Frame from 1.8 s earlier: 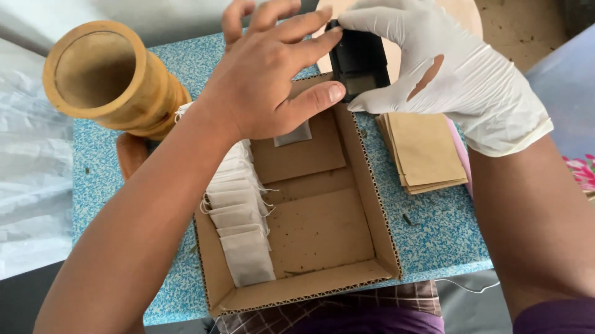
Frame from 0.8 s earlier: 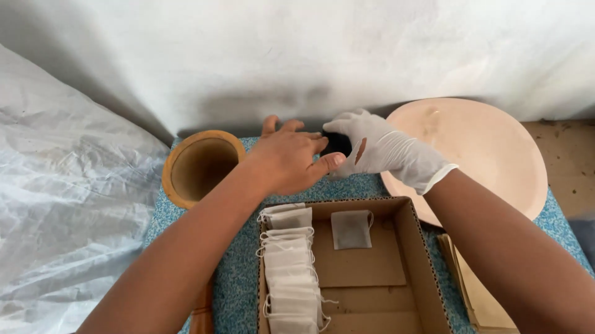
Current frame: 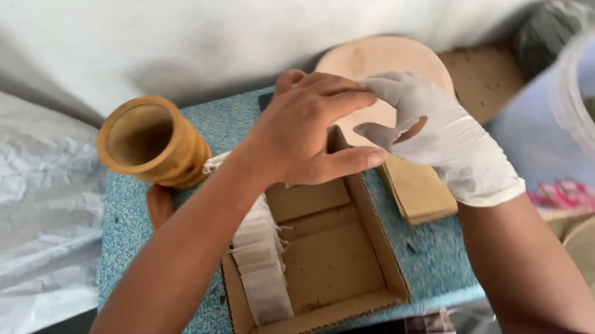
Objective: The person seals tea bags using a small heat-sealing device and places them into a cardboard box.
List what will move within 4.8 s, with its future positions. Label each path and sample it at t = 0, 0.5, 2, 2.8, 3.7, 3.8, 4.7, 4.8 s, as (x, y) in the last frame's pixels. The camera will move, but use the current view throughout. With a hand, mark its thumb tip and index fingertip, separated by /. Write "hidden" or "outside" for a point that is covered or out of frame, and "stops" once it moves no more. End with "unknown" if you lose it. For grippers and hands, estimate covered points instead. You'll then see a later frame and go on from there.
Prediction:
brown kraft paper pouch: (420, 184) (420, 184) (408, 189) (409, 197) (420, 175) (415, 171) (325, 160) (300, 167)
left hand: (379, 158)/(377, 101) (401, 240)/(416, 155) (379, 201)/(382, 160) (385, 178)/(388, 155) (391, 166)/(403, 139) (400, 162)/(401, 149) (319, 147)/(301, 126) (294, 151)/(264, 118)
right hand: (366, 127)/(350, 100) (425, 197)/(434, 158) (400, 204)/(412, 173) (401, 205)/(402, 175) (424, 178)/(431, 181) (424, 176)/(440, 184) (356, 171)/(352, 149) (333, 170)/(323, 143)

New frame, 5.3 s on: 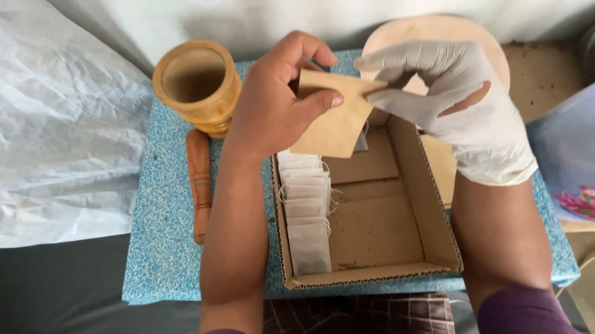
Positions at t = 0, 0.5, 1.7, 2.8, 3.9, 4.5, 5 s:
brown kraft paper pouch: (335, 114) (352, 131) (347, 147) (353, 170) (344, 134) (333, 126) (341, 131)
left hand: (340, 96)/(327, 71) (342, 111)/(336, 85) (347, 123)/(346, 102) (361, 145)/(363, 93) (330, 111)/(322, 116) (319, 110)/(313, 105) (319, 95)/(307, 73)
right hand: (379, 95)/(364, 64) (386, 94)/(379, 88) (368, 116)/(358, 95) (373, 127)/(361, 97) (369, 110)/(362, 115) (360, 107)/(353, 110) (358, 105)/(341, 98)

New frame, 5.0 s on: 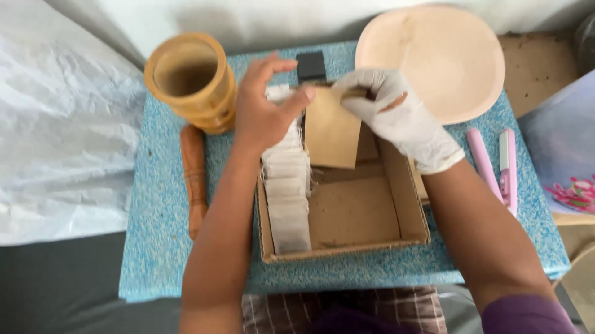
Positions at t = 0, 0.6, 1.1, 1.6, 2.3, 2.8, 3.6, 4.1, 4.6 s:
left hand: (310, 90)/(298, 69) (329, 107)/(308, 84) (331, 96)/(308, 79) (324, 101)/(312, 67) (326, 104)/(312, 75) (333, 106)/(314, 67) (328, 109)/(321, 81) (330, 106)/(327, 97) (325, 102)/(324, 103)
right hand: (349, 100)/(332, 93) (344, 90)/(336, 88) (341, 93)/(328, 91) (335, 97)/(324, 82) (334, 102)/(325, 80) (345, 99)/(347, 74) (353, 98)/(338, 82) (346, 103)/(340, 88) (343, 111)/(333, 84)

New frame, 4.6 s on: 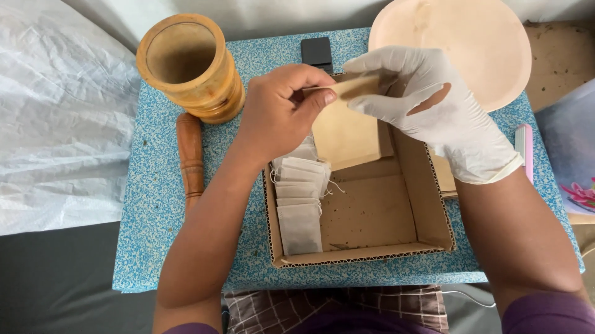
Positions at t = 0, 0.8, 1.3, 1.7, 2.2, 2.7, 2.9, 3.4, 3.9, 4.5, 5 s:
brown kraft paper pouch: (347, 123) (353, 87) (352, 102) (353, 97) (353, 111) (351, 120) (351, 114) (337, 62) (343, 106) (358, 110) (360, 122)
left hand: (333, 90)/(333, 91) (371, 137)/(301, 23) (327, 165)/(299, 57) (355, 114)/(330, 35) (337, 83)/(348, 62) (342, 78)/(346, 74) (340, 86)/(342, 51) (299, 85)/(281, 51) (346, 102)/(333, 56) (347, 90)/(350, 60) (348, 90)/(362, 87)
right hand: (353, 101)/(343, 70) (383, 67)/(384, 75) (376, 75)/(365, 61) (373, 71)/(369, 69) (359, 80)/(359, 71) (362, 87)/(355, 74) (362, 85)/(360, 67) (374, 62)/(378, 26) (359, 90)/(364, 25) (382, 86)/(376, 36) (373, 95)/(362, 62)

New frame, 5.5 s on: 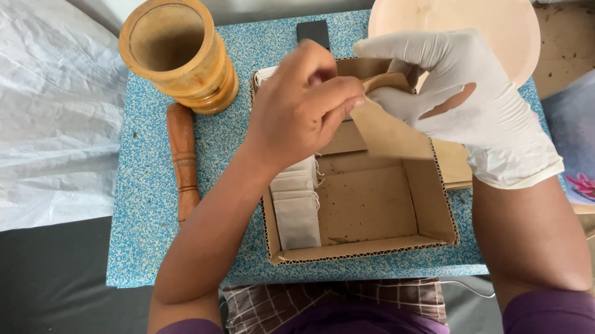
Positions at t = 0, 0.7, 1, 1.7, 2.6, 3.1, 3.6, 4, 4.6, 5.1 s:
brown kraft paper pouch: (389, 121) (362, 82) (349, 89) (372, 78) (355, 104) (358, 106) (362, 90) (363, 92) (366, 87) (367, 81)
left hand: (360, 88)/(353, 97) (352, 111)/(363, 66) (348, 90)/(332, 34) (371, 107)/(362, 51) (372, 131)/(346, 86) (361, 117)/(354, 84) (363, 132)/(349, 47) (369, 139)/(353, 47) (345, 126)/(347, 55) (346, 121)/(342, 52)
right hand: (384, 79)/(360, 54) (342, 95)/(348, 38) (386, 62)/(389, 71) (379, 68)/(379, 40) (378, 81)/(358, 44) (369, 87)/(360, 47) (387, 74)/(362, 46) (372, 80)/(350, 51) (409, 76)/(372, 26) (395, 71)/(376, 21)

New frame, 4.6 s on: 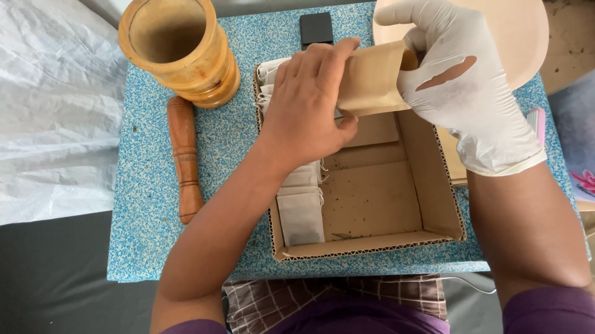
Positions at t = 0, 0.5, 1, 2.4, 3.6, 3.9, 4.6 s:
brown kraft paper pouch: (372, 80) (373, 74) (369, 82) (367, 95) (362, 97) (344, 76) (339, 76)
left hand: (349, 120)/(353, 47) (350, 115)/(348, 44) (370, 127)/(358, 45) (389, 142)/(373, 53) (380, 135)/(366, 57) (372, 106)/(337, 48) (365, 100)/(331, 52)
right hand: (417, 69)/(379, 16) (403, 63)/(384, 11) (405, 64)/(371, 24) (391, 75)/(373, 30) (379, 78)/(364, 26) (388, 48)/(393, 64) (391, 117)/(392, 116)

